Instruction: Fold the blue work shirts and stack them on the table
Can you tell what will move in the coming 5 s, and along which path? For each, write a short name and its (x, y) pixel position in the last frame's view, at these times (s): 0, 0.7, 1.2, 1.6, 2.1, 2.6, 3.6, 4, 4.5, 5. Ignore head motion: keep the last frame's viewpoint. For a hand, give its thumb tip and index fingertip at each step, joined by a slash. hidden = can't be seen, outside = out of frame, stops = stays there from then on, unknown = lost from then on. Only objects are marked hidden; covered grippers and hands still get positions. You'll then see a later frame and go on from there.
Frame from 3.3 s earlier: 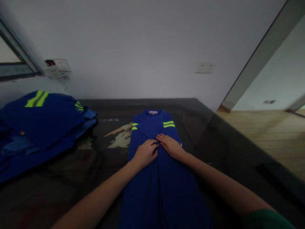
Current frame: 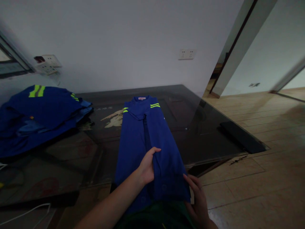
right hand: (185, 192)/(184, 176) (163, 145)/(162, 136) (154, 131)/(151, 127) (147, 115)/(145, 115) (144, 114)/(144, 114) (144, 115)/(143, 113) (143, 118)/(141, 114) (143, 120)/(140, 115) (184, 160)/(169, 153) (177, 165)/(165, 162)

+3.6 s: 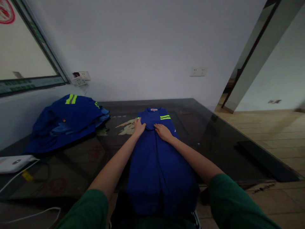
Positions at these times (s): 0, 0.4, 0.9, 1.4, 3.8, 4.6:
left hand: (147, 125)/(146, 119) (153, 135)/(152, 127) (132, 200)/(148, 194) (136, 186)/(152, 186) (138, 128)/(137, 129) (135, 123)/(134, 121)
right hand: (156, 129)/(154, 125) (156, 130)/(152, 126) (199, 177)/(183, 168) (192, 183)/(179, 177) (173, 127)/(172, 124) (171, 125)/(170, 122)

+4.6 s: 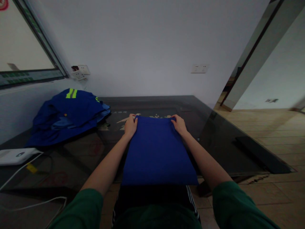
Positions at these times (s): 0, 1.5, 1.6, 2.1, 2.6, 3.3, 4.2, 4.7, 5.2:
blue work shirt with reflective stripes: (158, 149) (158, 145) (158, 149) (158, 136) (159, 137) (159, 137) (159, 136) stops
left hand: (137, 119)/(135, 116) (160, 150)/(163, 141) (159, 152)/(162, 142) (159, 139)/(161, 131) (136, 128)/(134, 121) (138, 127)/(140, 123) (159, 148)/(161, 140) (158, 153)/(157, 140) (157, 162)/(158, 141)
right hand: (172, 121)/(171, 118) (161, 148)/(158, 137) (159, 156)/(159, 143) (164, 137)/(166, 128) (180, 130)/(180, 125) (178, 129)/(176, 127) (162, 150)/(161, 140) (166, 151)/(168, 141) (163, 155)/(163, 143)

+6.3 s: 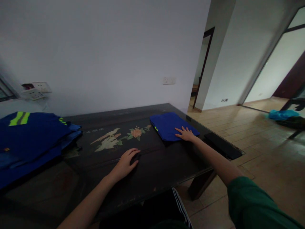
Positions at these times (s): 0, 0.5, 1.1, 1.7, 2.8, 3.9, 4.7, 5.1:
blue work shirt with reflective stripes: (173, 125) (188, 121) (185, 121) (179, 123) stops
blue work shirt with reflective stripes: (26, 134) (26, 134) (26, 134) (26, 134) (21, 134) (108, 174) (125, 171) (125, 167)
left hand: (137, 159)/(141, 152) (137, 160)/(141, 155) (137, 160)/(142, 155) (114, 147)/(117, 142) (42, 137)/(39, 140) (118, 188)/(130, 180) (71, 160)/(73, 161) (0, 153)/outside
right hand: (175, 135)/(176, 128) (172, 129)/(176, 125) (176, 129)/(176, 124) (177, 130)/(176, 125) (159, 163)/(155, 158) (165, 153)/(161, 150) (168, 155)/(168, 158) (190, 130)/(188, 128)

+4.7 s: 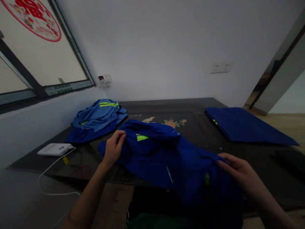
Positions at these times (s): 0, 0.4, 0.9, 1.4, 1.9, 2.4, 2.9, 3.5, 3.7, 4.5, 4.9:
blue work shirt with reflective stripes: (171, 159) (173, 156) (176, 165) (175, 167) (179, 175) (177, 176) (178, 177) (182, 155) (188, 138) (180, 172) (178, 180)
left hand: (125, 134)/(125, 135) (95, 119)/(94, 118) (130, 123)/(133, 123) (147, 151)/(146, 149) (140, 149)/(142, 150) (153, 137)/(163, 138) (155, 138)/(156, 138) (142, 57)/(144, 53) outside (156, 98)/(158, 81) (175, 89)/(164, 82)
right hand: (214, 160)/(211, 162) (255, 137)/(250, 134) (224, 139)/(220, 138) (203, 153)/(200, 146) (212, 145)/(204, 142) (215, 158)/(206, 159) (210, 169)/(209, 171) (247, 99)/(242, 101) unknown

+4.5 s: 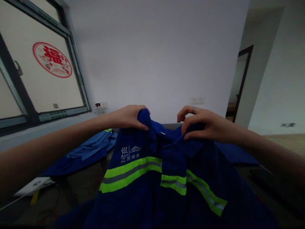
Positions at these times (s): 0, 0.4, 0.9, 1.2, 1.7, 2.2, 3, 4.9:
blue work shirt with reflective stripes: (162, 181) (161, 187) (162, 186) (161, 196) (159, 207) (153, 184) (152, 196) (160, 120)
left hand: (148, 128)/(149, 116) (160, 123)/(153, 117) (146, 131)/(153, 114) (141, 142)/(143, 143) (129, 153)/(129, 159) (127, 122)/(125, 120) (132, 140)/(132, 141) (112, 7)/(110, 12)
right hand: (182, 138)/(182, 136) (169, 146)/(169, 151) (176, 137)/(177, 125) (182, 149)/(178, 149) (177, 170)/(178, 171) (187, 139)/(196, 135) (180, 150)/(185, 146) (227, 24)/(229, 29)

